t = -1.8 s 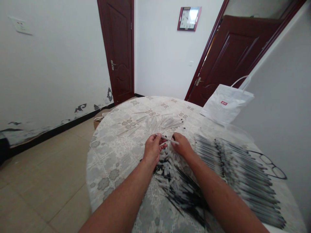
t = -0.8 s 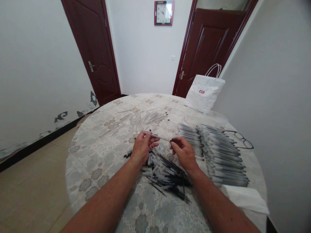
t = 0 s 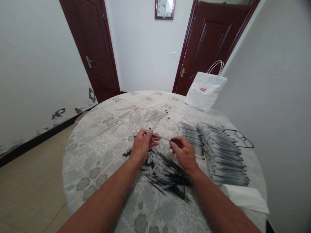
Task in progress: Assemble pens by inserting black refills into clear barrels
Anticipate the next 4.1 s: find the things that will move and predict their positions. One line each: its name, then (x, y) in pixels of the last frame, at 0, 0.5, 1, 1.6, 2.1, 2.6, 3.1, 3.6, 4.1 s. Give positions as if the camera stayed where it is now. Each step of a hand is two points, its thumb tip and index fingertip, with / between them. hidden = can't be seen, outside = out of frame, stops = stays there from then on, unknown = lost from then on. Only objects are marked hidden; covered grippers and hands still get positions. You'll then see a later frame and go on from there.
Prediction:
clear pen barrel: (159, 136) (160, 137) (160, 137) (161, 139) (162, 138) (162, 138) (163, 138) (166, 139) (179, 132)
left hand: (153, 130)/(151, 133) (154, 131)/(152, 134) (154, 131)/(152, 134) (155, 133)/(153, 135) (156, 132)/(153, 134) (156, 133)/(153, 135) (157, 133)/(154, 135) (158, 134)/(156, 137) (161, 146)/(163, 141)
right hand: (171, 143)/(172, 141) (174, 142)/(172, 145) (173, 144)/(172, 145) (175, 142)/(173, 151) (176, 142)/(174, 150) (176, 141)/(174, 151) (176, 142)/(176, 148) (179, 141)/(179, 149) (190, 137)/(189, 134)

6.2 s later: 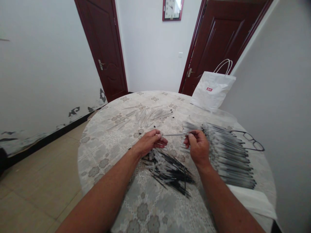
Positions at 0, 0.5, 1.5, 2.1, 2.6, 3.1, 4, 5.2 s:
clear pen barrel: (175, 135) (171, 135) (168, 133) (163, 136) (164, 138) (168, 143) (191, 150) hidden
small clear pen tip: (160, 135) (155, 132) (156, 131) (153, 130) (154, 132) (163, 141) hidden hidden
left hand: (163, 136)/(163, 137) (155, 131)/(153, 130) (157, 131)/(155, 129) (153, 128)/(152, 129) (155, 129)/(155, 132) (165, 141)/(162, 140) (153, 128)/(153, 131) (137, 125)/(137, 127)
right hand: (190, 135)/(190, 135) (185, 137)/(185, 136) (182, 138)/(183, 136) (172, 144)/(169, 142) (173, 142)/(172, 146) (170, 147)/(169, 146) (193, 150)/(192, 150) (174, 151)/(169, 145)

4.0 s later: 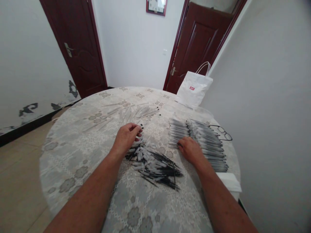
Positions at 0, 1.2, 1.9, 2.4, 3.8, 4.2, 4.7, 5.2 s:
pile of clear pen barrels: (135, 113) (135, 113) (131, 116) (129, 118) (135, 136) (134, 135) (139, 133) (132, 136)
left hand: (141, 127)/(141, 130) (123, 125)/(123, 127) (112, 106)/(109, 104) (119, 111)/(115, 107) (128, 110)/(125, 108) (132, 116)/(132, 116) (132, 119)/(133, 120) (109, 131)/(106, 128)
right hand: (180, 146)/(179, 146) (163, 149)/(158, 144) (143, 104)/(142, 101) (139, 110)/(141, 110) (156, 109)/(155, 108) (153, 117)/(153, 119) (158, 118)/(155, 115) (151, 116)/(150, 113)

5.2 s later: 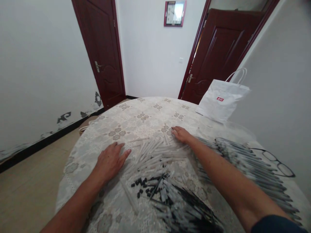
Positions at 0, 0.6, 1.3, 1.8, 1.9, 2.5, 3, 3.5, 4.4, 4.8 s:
pile of clear pen barrels: (153, 156) (153, 155) (163, 151) (163, 153) (163, 153) (163, 153) (163, 153) (163, 153) (159, 157) (159, 158)
left hand: (130, 152)/(127, 146) (142, 159)/(142, 150) (148, 150)/(146, 142) (148, 152)/(146, 144) (148, 152)/(146, 144) (148, 153)/(145, 144) (148, 153)/(145, 144) (148, 153)/(145, 144) (147, 154)/(146, 147) (144, 152)/(145, 144)
right hand: (173, 131)/(172, 128) (166, 149)/(163, 147) (193, 135)/(186, 132) (192, 133)/(185, 131) (193, 132)/(185, 131) (192, 137)/(184, 134) (195, 144)/(190, 141) (190, 140)/(185, 137) (176, 148)/(167, 144) (175, 130)/(169, 125)

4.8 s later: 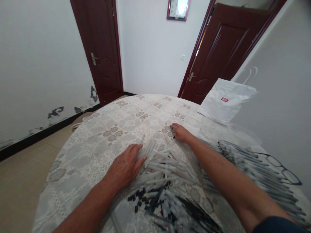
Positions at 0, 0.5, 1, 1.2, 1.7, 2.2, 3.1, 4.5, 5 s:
pile of clear pen barrels: (159, 162) (158, 163) (154, 168) (157, 170) (163, 169) (165, 170) (153, 165) stops
clear pen barrel: hidden hidden hidden hidden hidden hidden (126, 188) (206, 195) (196, 192)
left hand: (144, 157)/(145, 148) (143, 156)/(143, 147) (108, 221)/(130, 185) (115, 232)/(129, 193) (137, 202)/(134, 176) (142, 198)/(139, 173) (125, 196)/(130, 185) (209, 192)/(201, 187) (197, 189)/(194, 183)
right hand: (177, 132)/(171, 126) (181, 150)/(171, 147) (187, 160)/(177, 152) (189, 164)/(177, 152) (227, 198)/(211, 187) (220, 206)/(212, 199) (228, 200)/(223, 191) (222, 223)/(224, 225) (231, 210)/(233, 220)

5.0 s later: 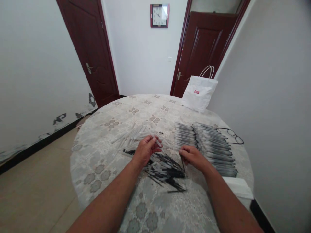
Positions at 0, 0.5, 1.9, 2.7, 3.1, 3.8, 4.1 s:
clear pen barrel: (157, 142) (153, 140) (164, 151) (158, 144) (175, 139) (201, 129) (201, 130)
black pen refill: (183, 164) (177, 185) (166, 157) (153, 134) (166, 137) (196, 129) (196, 130)
left hand: (156, 138)/(158, 139) (153, 137)/(155, 137) (165, 149)/(167, 151) (152, 137)/(154, 137) (151, 135)/(153, 135) (159, 143)/(162, 138) (159, 142)/(161, 139)
right hand: (180, 151)/(182, 157) (167, 170)/(169, 175) (171, 141)/(168, 142) (162, 155)/(156, 150) (180, 143)/(179, 140) (202, 129)/(201, 129) (202, 129)/(201, 129)

